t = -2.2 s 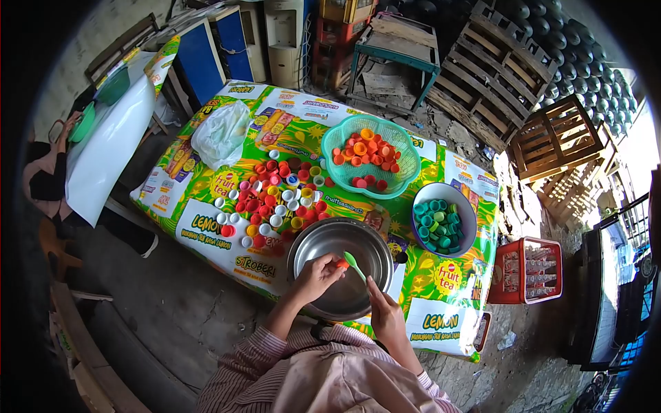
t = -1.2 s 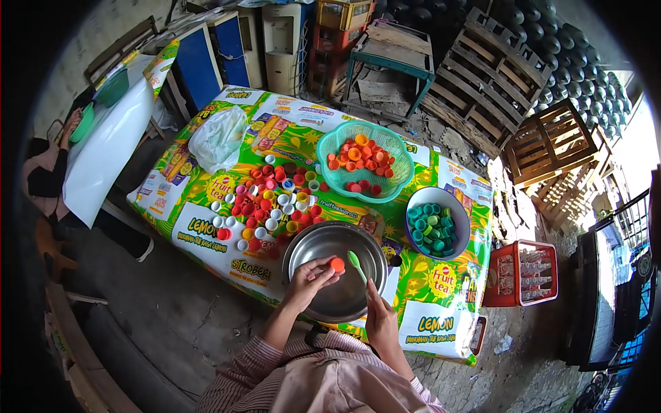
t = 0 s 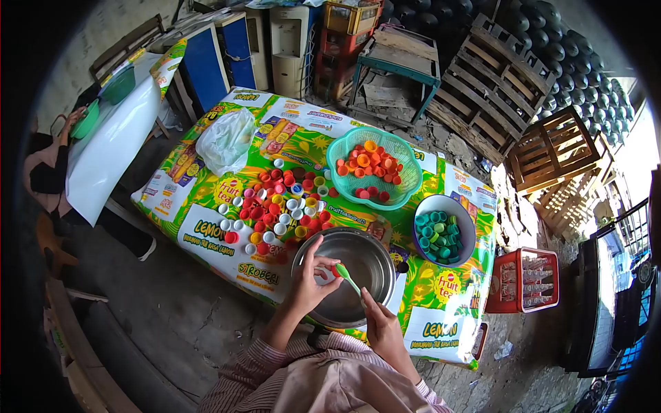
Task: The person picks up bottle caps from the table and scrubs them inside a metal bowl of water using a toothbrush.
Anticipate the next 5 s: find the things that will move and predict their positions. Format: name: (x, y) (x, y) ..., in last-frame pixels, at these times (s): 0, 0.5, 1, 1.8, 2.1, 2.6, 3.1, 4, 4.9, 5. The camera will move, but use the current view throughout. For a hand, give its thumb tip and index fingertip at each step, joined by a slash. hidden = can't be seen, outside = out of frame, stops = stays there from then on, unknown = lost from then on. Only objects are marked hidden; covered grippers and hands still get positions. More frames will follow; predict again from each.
green toothbrush: (351, 282) (359, 275) (363, 273) (368, 284) (371, 282) (358, 279) (343, 281) stops
orange bottle cap: (337, 269) (339, 264) (345, 265) (349, 179) (356, 150) hidden hidden hidden hidden hidden
left hand: (343, 281)/(328, 241) (340, 273)/(314, 222) (345, 274)/(319, 219) (353, 186)/(351, 162) (357, 142)/(337, 118) (282, 213)/(280, 198) (291, 202)/(289, 190) (273, 189)/(272, 176) (277, 177)/(274, 176) (273, 183)/(270, 182)
right hand: (369, 312)/(369, 286) (376, 307)/(374, 281) (382, 306)/(377, 282) (378, 312)/(380, 290) (383, 314)/(384, 289) (368, 303)/(369, 279) (351, 302)/(354, 281) (350, 299)/(355, 279) (351, 303)/(356, 285) (351, 305)/(357, 285)

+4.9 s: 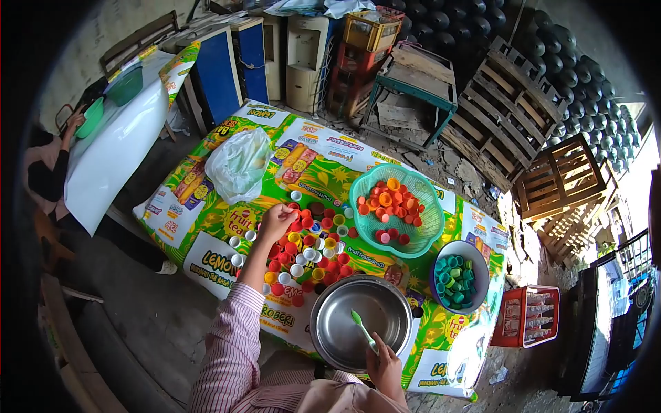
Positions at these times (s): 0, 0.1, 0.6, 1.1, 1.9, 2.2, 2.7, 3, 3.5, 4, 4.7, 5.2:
green toothbrush: (364, 329) (365, 330) (411, 332) (411, 343) (397, 334) (386, 331) (383, 333) (378, 334) (382, 328) (377, 332) stops
orange bottle cap: (288, 210) (280, 215) (335, 312) (366, 321) (373, 319) (369, 320) (368, 315) (371, 318) (364, 319) (362, 314) (360, 321) (362, 324)
left hand: (295, 214)/(292, 211) (291, 220)/(287, 218) (341, 320)/(335, 306) (363, 325)/(376, 299) (365, 319)/(372, 311) (363, 321)/(368, 313) (360, 318)/(365, 312) (363, 320)/(367, 316) (358, 318)/(363, 314) (355, 320)/(363, 308) (352, 320)/(361, 315) (351, 321)/(362, 319)
right hand: (369, 352)/(375, 335) (369, 353)/(376, 335) (406, 357)/(416, 340) (406, 367)/(416, 350) (402, 360)/(407, 342) (396, 358)/(396, 338) (390, 363)/(393, 343) (390, 359)/(393, 340) (390, 357)/(393, 336) (387, 361)/(383, 340) (388, 362)/(388, 342) (384, 364)/(388, 345)

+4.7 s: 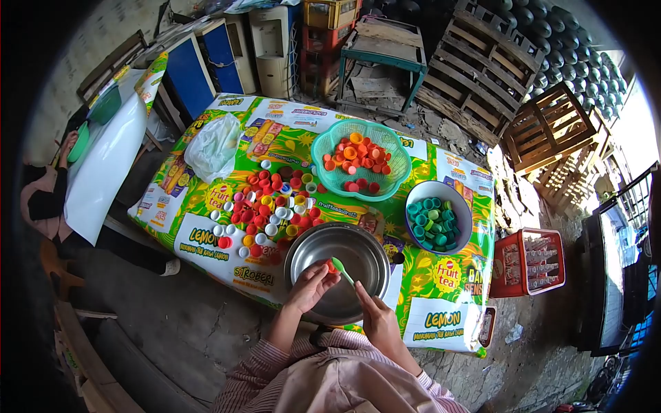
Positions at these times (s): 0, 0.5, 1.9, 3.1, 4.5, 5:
green toothbrush: (346, 275) (346, 277) (352, 275) (358, 290) (356, 295) (357, 295)
orange bottle cap: (330, 266) (331, 269) (334, 261) (333, 233) hidden hidden
left hand: (322, 266)/(331, 261) (321, 266)/(333, 264) (325, 257)/(335, 258) (333, 244)/(333, 224) (255, 202)/(254, 195) (249, 188)/(250, 188)
right hand: (365, 307)/(358, 284) (361, 311)/(358, 286) (367, 306)/(363, 283) (370, 315)/(375, 295) (366, 315)/(367, 295) (367, 315)/(367, 296)

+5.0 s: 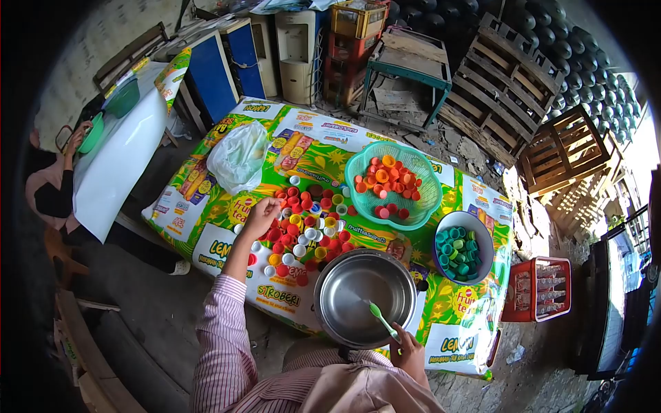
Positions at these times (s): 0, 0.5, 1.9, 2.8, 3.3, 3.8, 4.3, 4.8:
green toothbrush: (384, 322) (415, 314) (391, 299) (384, 310) (383, 310) (389, 304) (384, 308) (383, 310)
orange bottle cap: (280, 203) (366, 300) (372, 296) (377, 296) (372, 291) (371, 295) (369, 296) (366, 300)
left hand: (279, 206)/(279, 206) (363, 308)/(372, 269) (364, 298)/(370, 297) (367, 297)/(374, 297) (362, 293)/(370, 292) (367, 296)/(372, 296) (370, 303)/(359, 271) (366, 307)/(350, 273)
right hand: (392, 341)/(395, 323) (414, 334)/(420, 318) (398, 330)/(399, 308) (396, 338)/(396, 318) (397, 337)/(400, 315) (398, 333)/(402, 312) (397, 338)/(394, 317) (393, 338)/(394, 316)

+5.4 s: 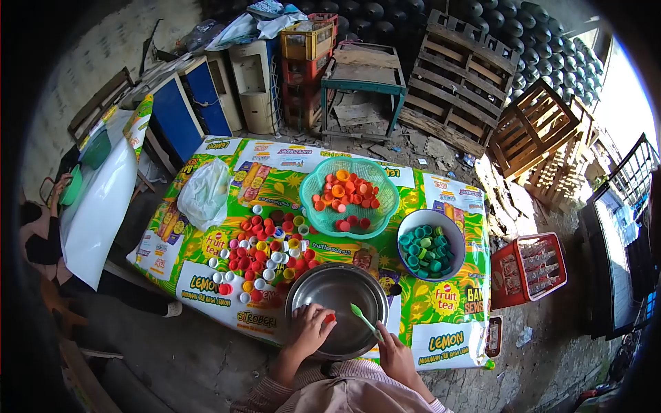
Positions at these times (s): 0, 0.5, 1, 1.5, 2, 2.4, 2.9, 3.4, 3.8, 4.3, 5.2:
green toothbrush: (366, 321) (364, 317) (365, 317) (370, 310) (371, 309) (369, 308) (369, 311) (377, 315) (379, 317) (380, 319) (354, 308)
orange bottle cap: (329, 318) (332, 253) (353, 173) hidden hidden hidden hidden hidden hidden hidden hidden
orange bottle cap: hidden hidden hidden (254, 215) (254, 215) (255, 217) (250, 251) (323, 311) (336, 314) (340, 310) (334, 318)
left hand: (334, 323)/(333, 312) (339, 261)/(333, 249) (360, 172)/(349, 146) (242, 218)/(240, 210) (266, 222)/(266, 215) (264, 221)/(262, 219) (264, 247)/(269, 242) (334, 312)/(336, 298) (337, 315)/(340, 304) (340, 310)/(343, 302) (331, 310)/(336, 308)
right hand: (379, 345)/(381, 323) (376, 339)/(378, 320) (374, 338)/(378, 325) (378, 332)/(380, 312) (378, 330)/(381, 313) (376, 330)/(378, 312) (376, 334)/(378, 316) (382, 340)/(386, 321) (383, 341)/(387, 323) (384, 342)/(389, 323) (369, 336)/(363, 315)

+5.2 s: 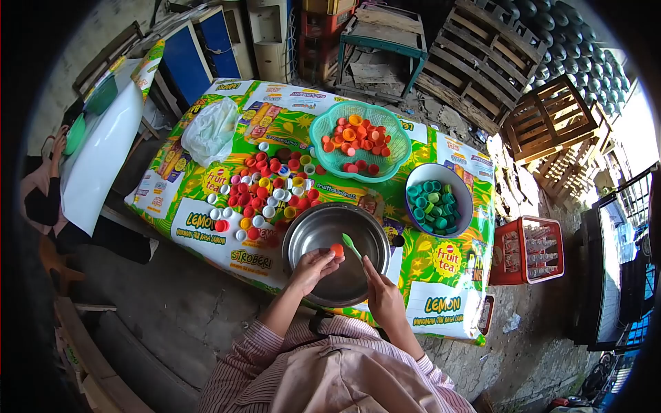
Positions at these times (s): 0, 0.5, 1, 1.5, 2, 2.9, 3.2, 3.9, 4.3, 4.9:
green toothbrush: (355, 251) (359, 255) (361, 250) (352, 255) (351, 257) (349, 254) (349, 256) (370, 262) (361, 269) (359, 266)
orange bottle cap: (337, 251) (338, 250) (339, 249) (336, 247) (333, 245) (346, 241) (346, 243) (362, 248) (357, 255) (356, 127)
left hand: (330, 252)/(336, 251) (330, 250)/(336, 248) (333, 252)/(338, 250) (332, 249)/(335, 238) (328, 252)/(332, 240) (323, 244)/(334, 245) (323, 249)/(331, 249) (345, 266)/(345, 252) (343, 275)/(344, 262) (332, 184)/(328, 161)
right hand: (367, 284)/(364, 259) (368, 287)/(368, 262) (370, 283)/(370, 256) (364, 288)/(363, 262) (360, 291)/(361, 265) (365, 288)/(363, 261) (366, 296)/(362, 264) (381, 301)/(383, 273) (373, 305)/(377, 277) (369, 293)/(373, 274)

